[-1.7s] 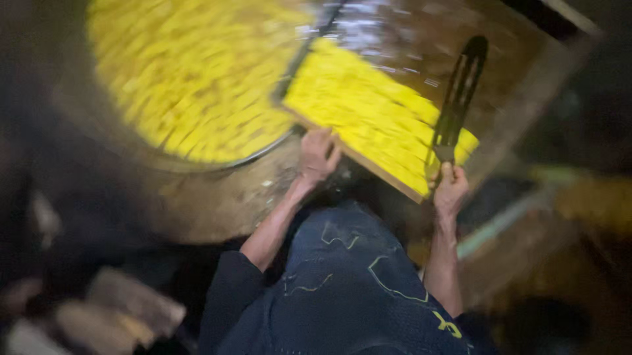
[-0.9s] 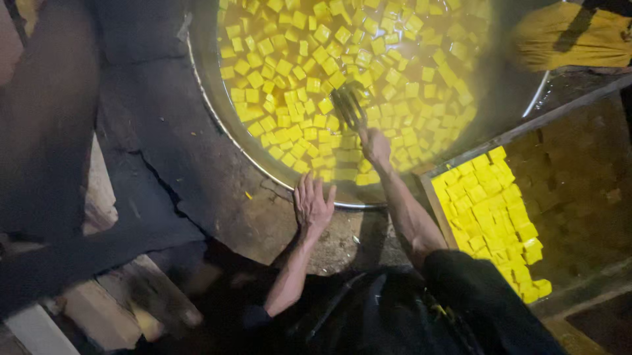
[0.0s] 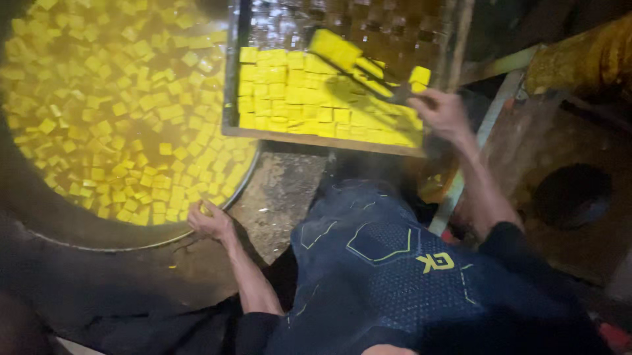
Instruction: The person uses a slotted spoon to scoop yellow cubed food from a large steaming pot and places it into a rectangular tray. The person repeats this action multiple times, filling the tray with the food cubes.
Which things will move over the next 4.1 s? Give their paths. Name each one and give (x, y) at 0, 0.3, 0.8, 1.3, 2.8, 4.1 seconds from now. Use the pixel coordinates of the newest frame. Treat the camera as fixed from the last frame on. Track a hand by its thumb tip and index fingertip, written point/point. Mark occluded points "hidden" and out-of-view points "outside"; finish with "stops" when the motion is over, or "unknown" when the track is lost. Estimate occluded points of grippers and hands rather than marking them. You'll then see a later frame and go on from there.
long slotted metal spatula: (375, 84) (464, 76) (475, 55) (468, 57) (131, 127) (159, 148)
scoopful of yellow tofu cubes: (344, 54) (427, 48) (416, 68) (416, 68) hidden hidden
scoopful of yellow tofu cubes: hidden hidden hidden hidden outside (3, 199)
left hand: (207, 200)/(200, 201) (242, 144)/(234, 138) (374, 62)/(369, 47) (390, 100)/(390, 84) (222, 186)/(212, 191) (223, 186)/(215, 190)
right hand: (413, 103)/(415, 97) (491, 94)/(502, 87) (496, 87)/(514, 81) (497, 90)/(504, 85) (150, 135)/(164, 139) (165, 148)/(176, 141)

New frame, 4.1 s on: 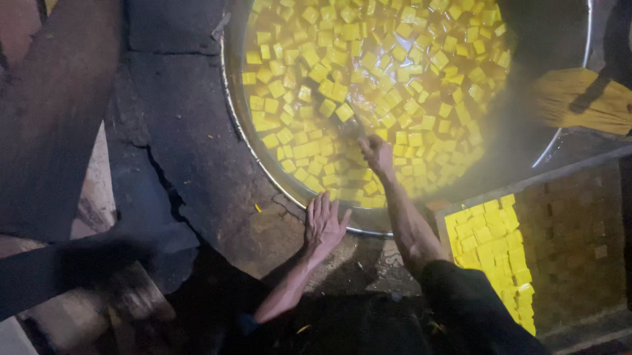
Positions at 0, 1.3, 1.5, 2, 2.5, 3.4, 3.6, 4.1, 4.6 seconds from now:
long slotted metal spatula: (351, 126) (440, 117) (507, 198) (533, 238) (545, 294) (534, 303) (534, 311) (548, 252) (528, 211)
scoopful of yellow tofu cubes: (334, 97) (622, 165) outside outside outside outside outside outside hidden
left hand: (348, 212)/(335, 199) (338, 207)/(325, 201) (338, 204)/(323, 193) (355, 210)/(351, 202) (499, 241)/(505, 225) (525, 202)/(518, 193) (536, 203)/(537, 199) (491, 231)/(513, 222) (362, 208)/(350, 191)
right hand: (356, 136)/(362, 139) (450, 159)/(439, 161) (503, 239)/(500, 236) (528, 266)/(536, 270) (536, 330)/(542, 331) (521, 338)/(527, 340) (522, 344)/(526, 345) (531, 285)/(540, 289) (505, 251)/(494, 251)

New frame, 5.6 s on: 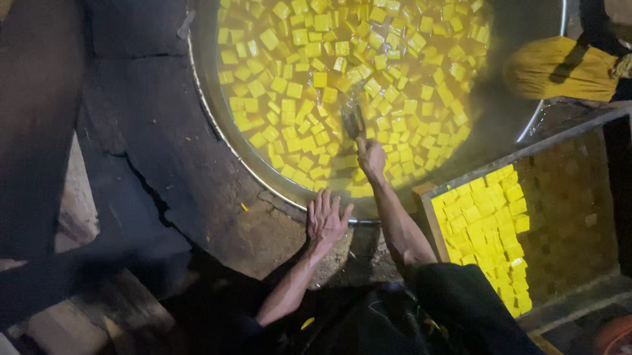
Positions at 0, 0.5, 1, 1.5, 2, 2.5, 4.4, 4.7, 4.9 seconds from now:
long slotted metal spatula: (354, 123) (349, 107) (340, 71) (351, 143) (317, 100) (434, 147) (553, 339) (507, 249) (381, 181)
scoopful of yellow tofu cubes: hidden (343, 67) (330, 30) (345, 130) (299, 79) (431, 107) hidden hidden hidden
left hand: (351, 208)/(337, 198) (351, 208)/(338, 197) (350, 209)/(338, 198) (352, 209)/(339, 199) (350, 208)/(337, 198) (344, 201)/(331, 190) (546, 262)/(560, 253) (411, 217)/(404, 206) (326, 199)/(315, 182)
right hand: (355, 132)/(359, 145) (355, 128)/(356, 139) (347, 94)/(349, 103) (362, 165)/(368, 172) (332, 120)/(339, 122) (453, 197)/(450, 194) outside (511, 285)/(507, 284) (407, 222)/(403, 225)

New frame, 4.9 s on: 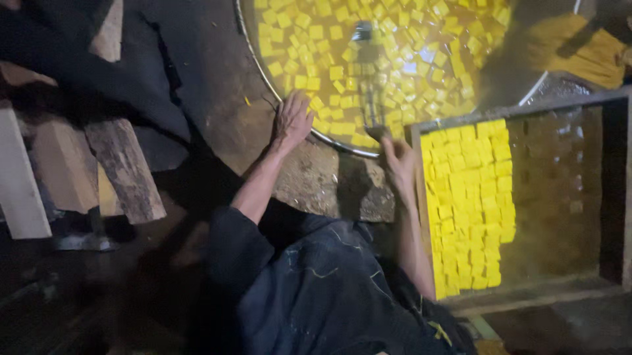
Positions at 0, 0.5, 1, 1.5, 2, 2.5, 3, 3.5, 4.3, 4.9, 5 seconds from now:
long slotted metal spatula: (371, 101) (323, 78) (321, 58) (342, 23) (504, 257) outside (468, 309) (369, 111) (351, 35) (489, 216) (498, 260)
scoopful of yellow tofu cubes: hidden hidden hidden hidden hidden hidden hidden hidden (349, 11) (483, 163) (501, 217)
left hand: (319, 110)/(313, 93) (323, 123)/(313, 109) (324, 125)/(313, 114) (318, 125)/(310, 113) (308, 113)/(304, 104) (409, 157)/(414, 147) (347, 133)/(343, 119) (335, 133)/(327, 122) (332, 142)/(324, 132) (320, 126)/(315, 117) (328, 125)/(325, 117)
right hand: (386, 144)/(383, 151) (328, 87)/(336, 102) (325, 70)/(332, 83) (355, 63)/(356, 69) (475, 283)/(481, 288) outside (494, 305)/(490, 299) (375, 133)/(380, 143) (354, 54)/(355, 62) (484, 255)/(488, 254) (497, 300)/(503, 300)

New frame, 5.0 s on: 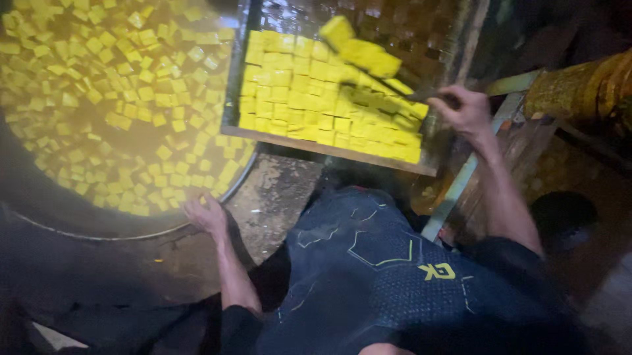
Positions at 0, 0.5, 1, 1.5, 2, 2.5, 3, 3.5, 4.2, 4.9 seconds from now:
long slotted metal spatula: (393, 83) (461, 61) (501, 75) (501, 105) (438, 77) (172, 148) (192, 131) (120, 125) (176, 150) (91, 131)
scoopful of yellow tofu cubes: (362, 52) (411, 72) (411, 72) (397, 72) hidden hidden hidden hidden hidden hidden
scoopful of yellow tofu cubes: hidden hidden hidden hidden hidden hidden hidden (104, 110) (171, 147) (70, 122)
left hand: (209, 191)/(201, 190) (292, 108)/(285, 100) (396, 67)/(403, 47) (443, 71)/(442, 59) (303, 120)/(293, 104) (191, 190)/(168, 190) (204, 190)/(191, 192) (209, 190)/(198, 192) stops
right hand: (430, 102)/(435, 94) (489, 92)/(508, 87) (520, 116)/(537, 115) (518, 146)/(527, 146) (455, 122)/(455, 125) (203, 152)/(220, 154) (203, 138)/(220, 137) (128, 131)/(145, 130) (190, 153)/(205, 149) (131, 140)/(140, 138)

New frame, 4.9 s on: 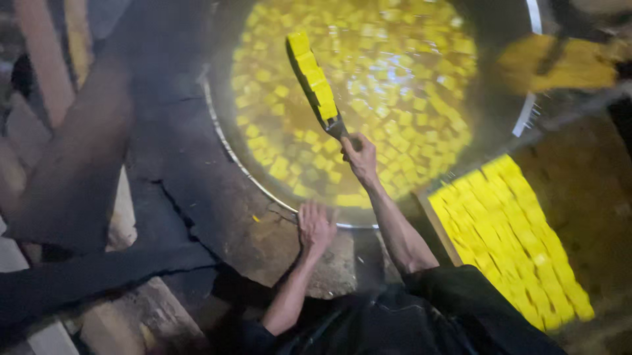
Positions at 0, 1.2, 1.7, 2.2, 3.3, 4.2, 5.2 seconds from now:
long slotted metal spatula: (324, 101) (555, 225) (515, 208) (348, 173) (324, 130) (348, 134) (509, 176)
scoopful of yellow tofu cubes: (312, 76) (529, 179) (548, 193) stops
scoopful of yellow tofu cubes: hidden hidden hidden hidden hidden (343, 122) (509, 147)
left hand: (337, 211)/(322, 201) (476, 245)/(472, 219) (443, 238)/(435, 211) (344, 216)/(323, 196) (346, 222)/(329, 208) (346, 224)/(329, 209) (338, 216)/(324, 200)
right hand: (342, 135)/(342, 136) (557, 250)/(571, 249) (505, 256)/(512, 252) (363, 191)/(367, 203) (321, 136)/(331, 143) (353, 152)/(362, 160) (520, 224)/(520, 221)

